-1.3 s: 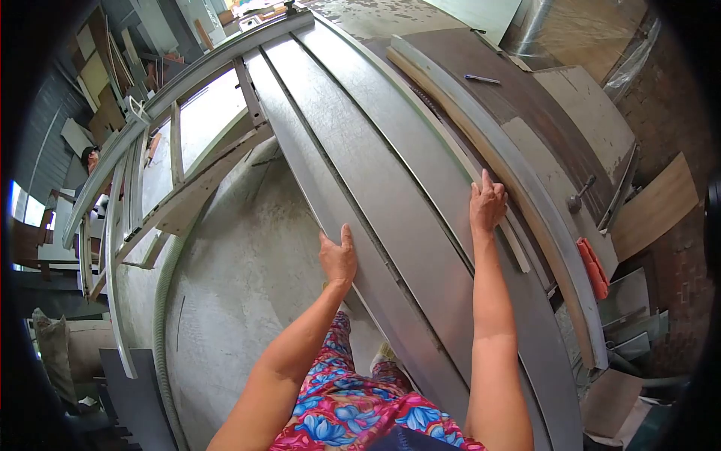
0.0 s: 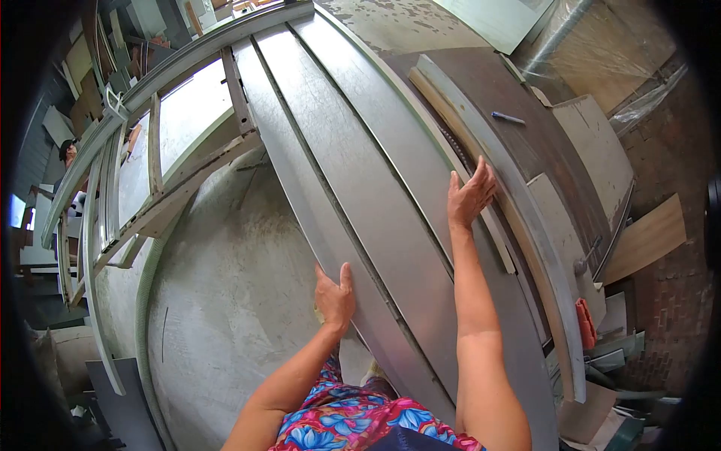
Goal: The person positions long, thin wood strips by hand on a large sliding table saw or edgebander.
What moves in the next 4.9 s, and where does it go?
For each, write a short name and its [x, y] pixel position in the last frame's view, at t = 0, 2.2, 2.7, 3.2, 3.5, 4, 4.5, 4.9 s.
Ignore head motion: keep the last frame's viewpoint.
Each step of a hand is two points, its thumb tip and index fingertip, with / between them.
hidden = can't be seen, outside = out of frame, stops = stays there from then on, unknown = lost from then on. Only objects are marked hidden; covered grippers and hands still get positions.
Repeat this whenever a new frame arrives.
long thin pale wood strip: [426, 120] [360, 46] [365, 45] [391, 14] [403, 17] [418, 85] [506, 191] [558, 274]
metal sliding saw table: [385, 225] hidden hidden [359, 157] [367, 167] [382, 183] [424, 259] [424, 259]
right hand: [457, 172]/[480, 157] [369, 59]/[375, 53] [364, 47]/[375, 56] [392, 16]/[406, 16] [447, 39]/[460, 36] [532, 254]/[545, 253] [584, 388]/[590, 385] [592, 443]/[593, 441]

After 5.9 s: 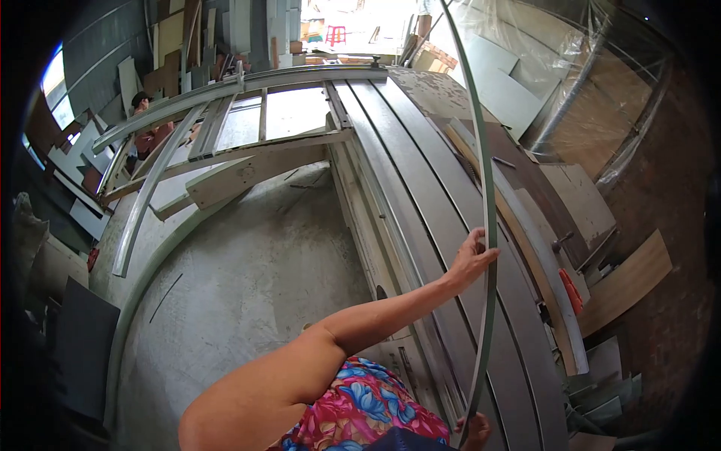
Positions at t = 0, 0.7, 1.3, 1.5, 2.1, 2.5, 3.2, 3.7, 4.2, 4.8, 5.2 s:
long thin pale wood strip: [491, 220] [316, 193] [244, 218] [236, 215] [222, 217] [210, 210] [193, 205] [174, 198] [173, 212] [169, 218] [170, 217]
left hand: [497, 250]/[491, 236] [301, 177]/[291, 165] [235, 197]/[227, 191] [230, 198]/[221, 193] [222, 227]/[213, 234] [251, 321]/[250, 319] [208, 306]/[207, 299] [175, 306]/[172, 303] [173, 316]/[169, 311] [162, 320]/[157, 313] [163, 325]/[155, 316]
right hand: [473, 417]/[466, 420] [341, 334]/[333, 342] [276, 307]/[273, 318] [271, 320]/[273, 325] [274, 348]/[275, 348] [248, 341]/[249, 340] [329, 418]/[328, 419] [336, 427]/[337, 429] [344, 439]/[343, 441] [348, 441]/[347, 440] [340, 438]/[340, 439]

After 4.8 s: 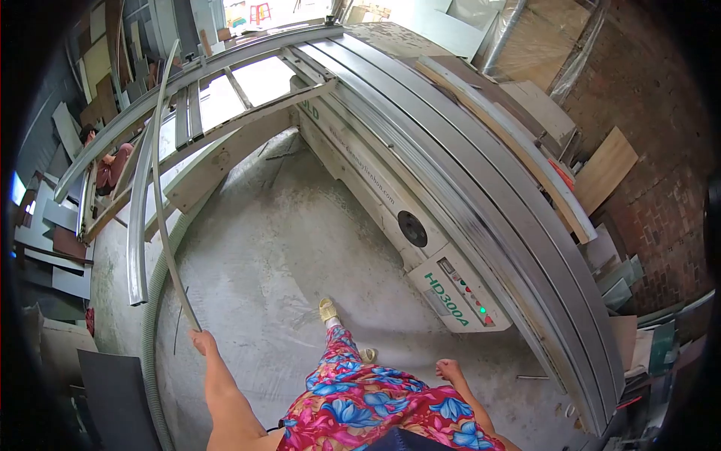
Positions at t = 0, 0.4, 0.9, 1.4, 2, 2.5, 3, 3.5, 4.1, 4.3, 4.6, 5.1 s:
long thin pale wood strip: [162, 228] [164, 226] [161, 220] [153, 204] stops
left hand: [202, 332]/[192, 328] [206, 336]/[192, 331] [209, 329]/[184, 324] [273, 291]/[251, 274] [319, 292]/[306, 269] [307, 303]/[306, 302] [319, 284]/[319, 285] [325, 224]/[325, 224] [361, 178]/[356, 193] [373, 149]/[368, 166] [397, 105]/[394, 116] [429, 74]/[427, 75]
right hand: [436, 363]/[434, 364] [429, 364]/[428, 365] [429, 369]/[428, 371] [434, 384]/[431, 385] [419, 405]/[417, 408] [435, 395]/[432, 396] [428, 387]/[424, 388] [459, 318]/[455, 317] [509, 231]/[508, 230] [510, 216]/[511, 214] [504, 198]/[506, 196] [500, 190]/[504, 192]

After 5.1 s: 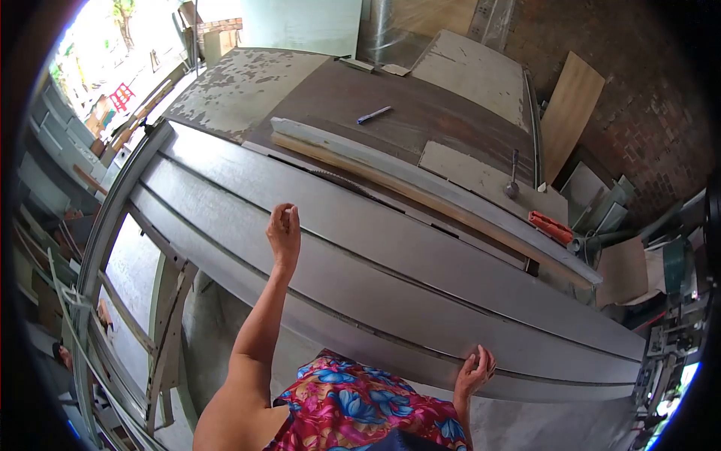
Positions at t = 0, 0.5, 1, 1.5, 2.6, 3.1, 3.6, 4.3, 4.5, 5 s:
left hand: [293, 207]/[291, 208] [325, 138]/[322, 134] [315, 151]/[314, 149] [331, 179]/[331, 176] [474, 354]/[475, 352] [550, 396]/[550, 395] [599, 375]/[598, 374] [608, 397]/[610, 395] [610, 401]/[612, 398] [623, 386]/[624, 383]

